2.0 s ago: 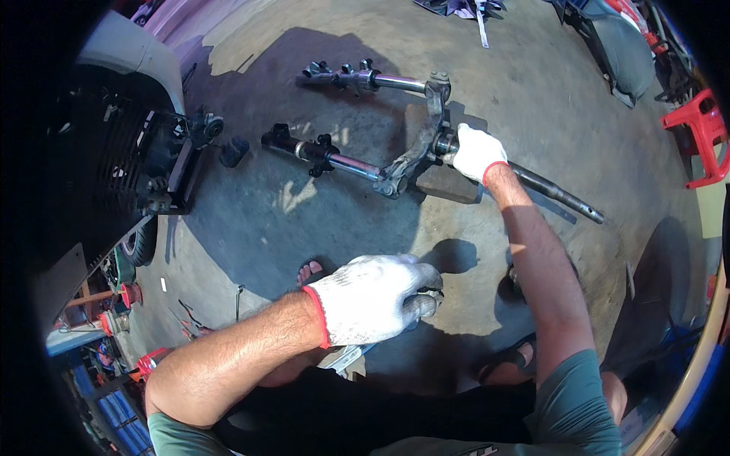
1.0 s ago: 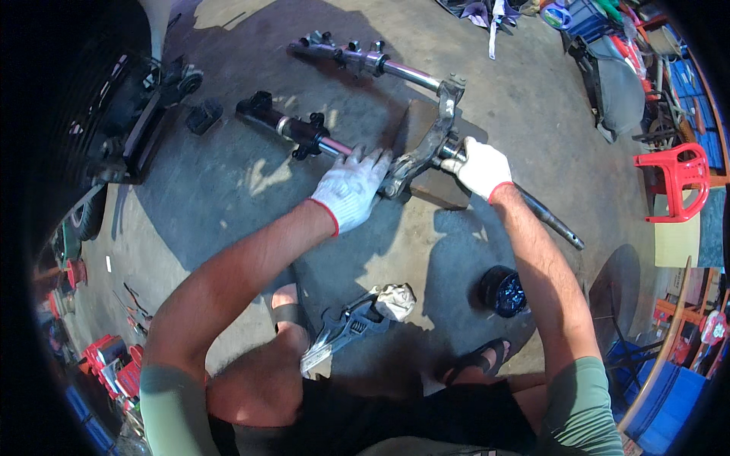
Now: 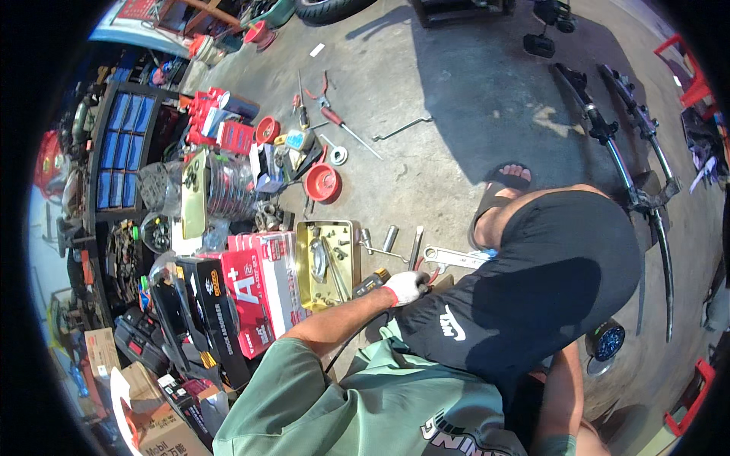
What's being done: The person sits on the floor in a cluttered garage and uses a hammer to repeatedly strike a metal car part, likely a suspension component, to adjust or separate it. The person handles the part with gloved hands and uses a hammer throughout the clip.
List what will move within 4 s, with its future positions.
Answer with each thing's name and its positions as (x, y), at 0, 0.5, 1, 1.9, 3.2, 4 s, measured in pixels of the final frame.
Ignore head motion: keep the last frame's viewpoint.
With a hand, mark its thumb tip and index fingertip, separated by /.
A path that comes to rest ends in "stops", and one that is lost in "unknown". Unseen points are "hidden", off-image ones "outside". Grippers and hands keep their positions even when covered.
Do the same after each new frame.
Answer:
steel chisel: (416, 246) (416, 246) (417, 235) (582, 132) (597, 138) (662, 160)
left hand: (428, 287)/(426, 283) (420, 253)/(411, 248) (417, 240)/(423, 236) (581, 140)/(586, 133) (601, 156)/(604, 139) (645, 160)/(642, 160)
right hand: (554, 299)/(558, 293) (567, 309)/(568, 303) (571, 316)/(570, 311) (648, 145)/(649, 130) (589, 250)/(577, 264) (577, 253)/(571, 252)

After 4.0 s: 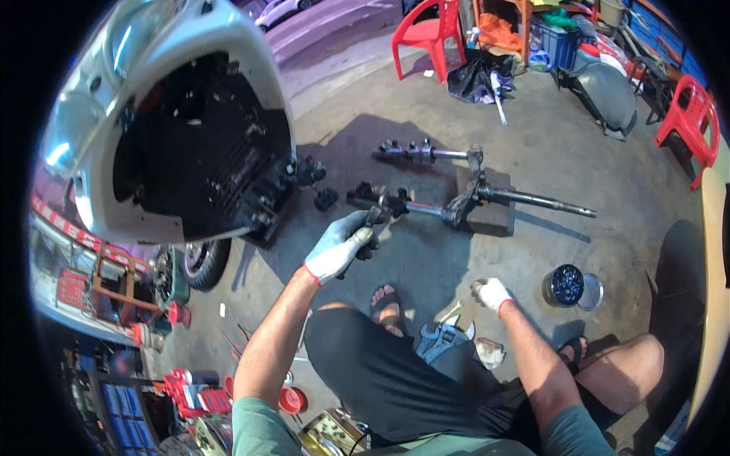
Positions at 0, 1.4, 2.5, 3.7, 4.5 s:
steel chisel: (371, 221) (463, 236) hidden hidden hidden
left hand: (373, 229)/(381, 225) (478, 228)/(465, 238) outside (140, 381)/(148, 386) (132, 328)/(137, 331)
right hand: (473, 285)/(472, 288) (592, 301)/(585, 305) (375, 300)/(403, 315) (146, 317)/(153, 320) (140, 278)/(143, 272)

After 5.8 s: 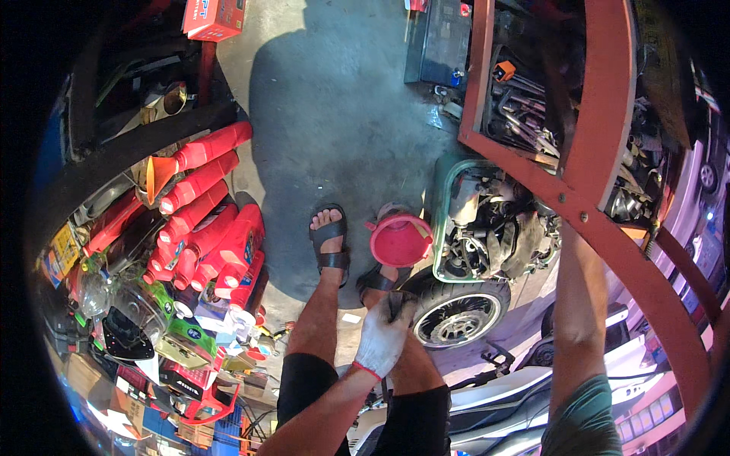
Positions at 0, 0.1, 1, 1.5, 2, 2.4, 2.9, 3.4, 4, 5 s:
wooden-handled sledgehammer: hidden (559, 127) (494, 451) outside (333, 386) hidden hidden hidden hidden outside
steel chisel: (395, 308) (393, 308) (395, 373) outside (210, 446) hidden hidden hidden outside (322, 447)
left hand: (411, 305)/(409, 304) (408, 304)/(406, 302) (393, 390)/(389, 369) outside outside/(233, 442) (254, 446)/(263, 436) (297, 444)/(303, 439) (291, 445)/(293, 438) outside/(295, 454) (319, 449)/(321, 445)
right hand: (575, 133)/(564, 133) (572, 147)/(559, 144) outside/(499, 452) outside (360, 412)/(370, 392) (188, 398)/(170, 372) (213, 412)/(205, 400) (229, 431)/(223, 426) (220, 429)/(216, 426) outside

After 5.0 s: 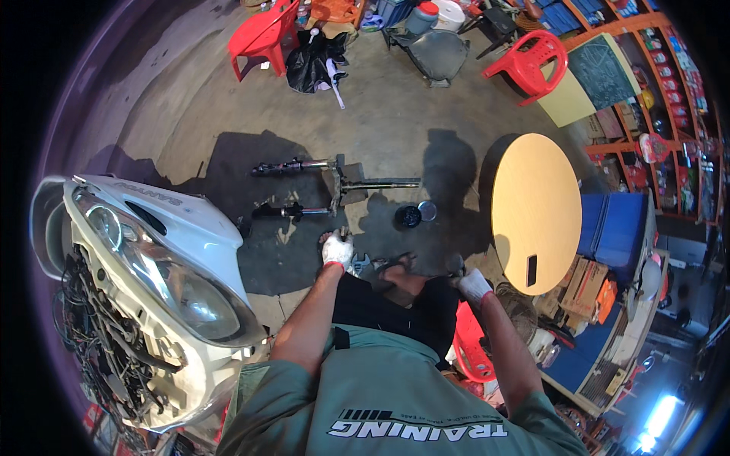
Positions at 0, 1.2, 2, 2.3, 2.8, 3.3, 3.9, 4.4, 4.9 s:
motorcycle front fork assembly: (338, 185) (338, 185) (338, 185) (338, 185) (338, 185) (334, 180) (336, 182) (344, 187) (355, 188)
wooden-handled sledgehammer: (456, 274) (376, 220) (383, 230) (373, 244) (379, 244) stops
steel chisel: (343, 234) (375, 297) (356, 220) (359, 229) (339, 215) hidden hidden hidden hidden
left hand: (352, 234)/(345, 234) (394, 305)/(391, 302) (356, 227)/(354, 226) (364, 233)/(361, 229) (342, 217)/(339, 216) (336, 195)/(328, 191) (336, 199)/(326, 197) (347, 201)/(336, 202) (363, 198)/(353, 201)
right hand: (450, 284)/(450, 282) (371, 217)/(368, 218) (379, 215)/(378, 218) (370, 231)/(370, 233) (375, 233)/(378, 232) (389, 230)/(393, 229) (402, 215)/(409, 208) (383, 202)/(386, 193) (379, 185)/(384, 174)

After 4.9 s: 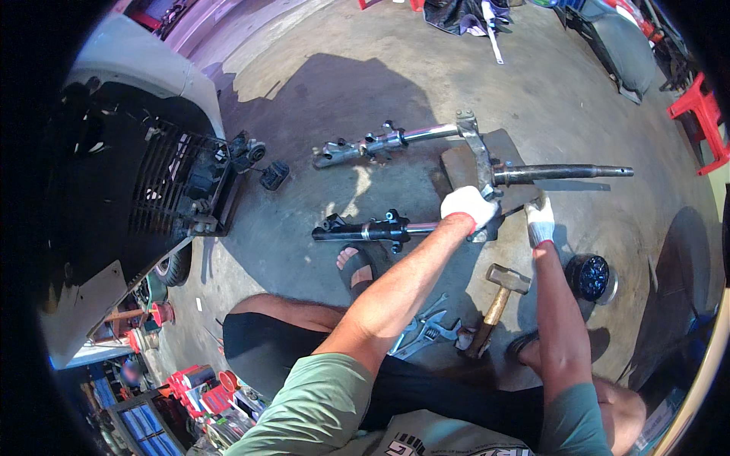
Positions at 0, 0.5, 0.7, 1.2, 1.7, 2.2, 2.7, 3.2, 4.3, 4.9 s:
motorcycle front fork assembly: (484, 173) (473, 177) (463, 185) (463, 198) (485, 180) (485, 180) (485, 180) (471, 166) (473, 175) (475, 175)
wooden-handled sledgehammer: (497, 304) (497, 304) (483, 307) (477, 303) (493, 305) stops
steel chisel: hidden hidden hidden hidden (502, 204) (493, 227) (535, 161) (572, 174) (542, 155) (535, 161)
left hand: (492, 206)/(470, 208) (495, 203)/(472, 202) (481, 212)/(463, 203) (460, 229)/(451, 219) (499, 210)/(495, 201) (527, 226)/(528, 218) (541, 167)/(540, 160) (501, 188)/(489, 163) (483, 193)/(465, 188) (484, 193)/(466, 189)
right hand: (519, 203)/(531, 189) (538, 263)/(542, 258) (527, 280)/(529, 277) (505, 274)/(505, 276) (500, 289)/(506, 296) (479, 299)/(498, 296) (531, 243)/(512, 240) (603, 172)/(595, 172) (560, 141)/(553, 147) (554, 146)/(545, 152)

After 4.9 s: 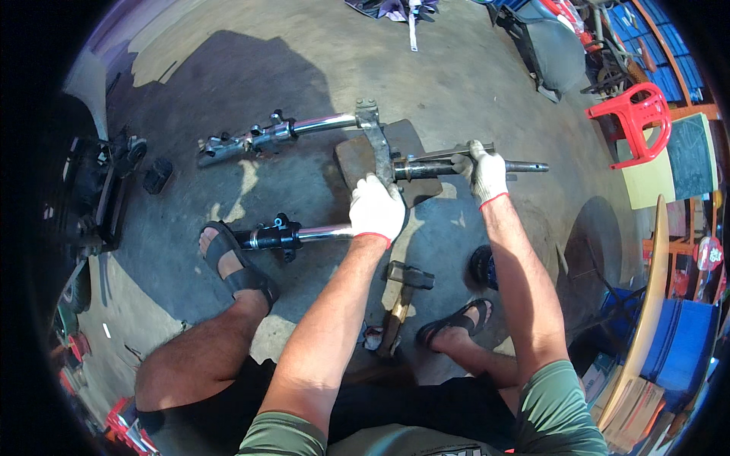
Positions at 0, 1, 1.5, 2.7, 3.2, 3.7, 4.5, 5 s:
steel chisel: (452, 153) (448, 188) (451, 166) (447, 145) (454, 191) (436, 190) (473, 176) (470, 154)
right hand: (475, 139)/(464, 144) (471, 184)/(464, 184) (483, 159)/(477, 156) (468, 128)/(461, 137) (482, 187)/(474, 187) (457, 190)/(453, 189) (479, 166)/(478, 169) (491, 152)/(491, 148)

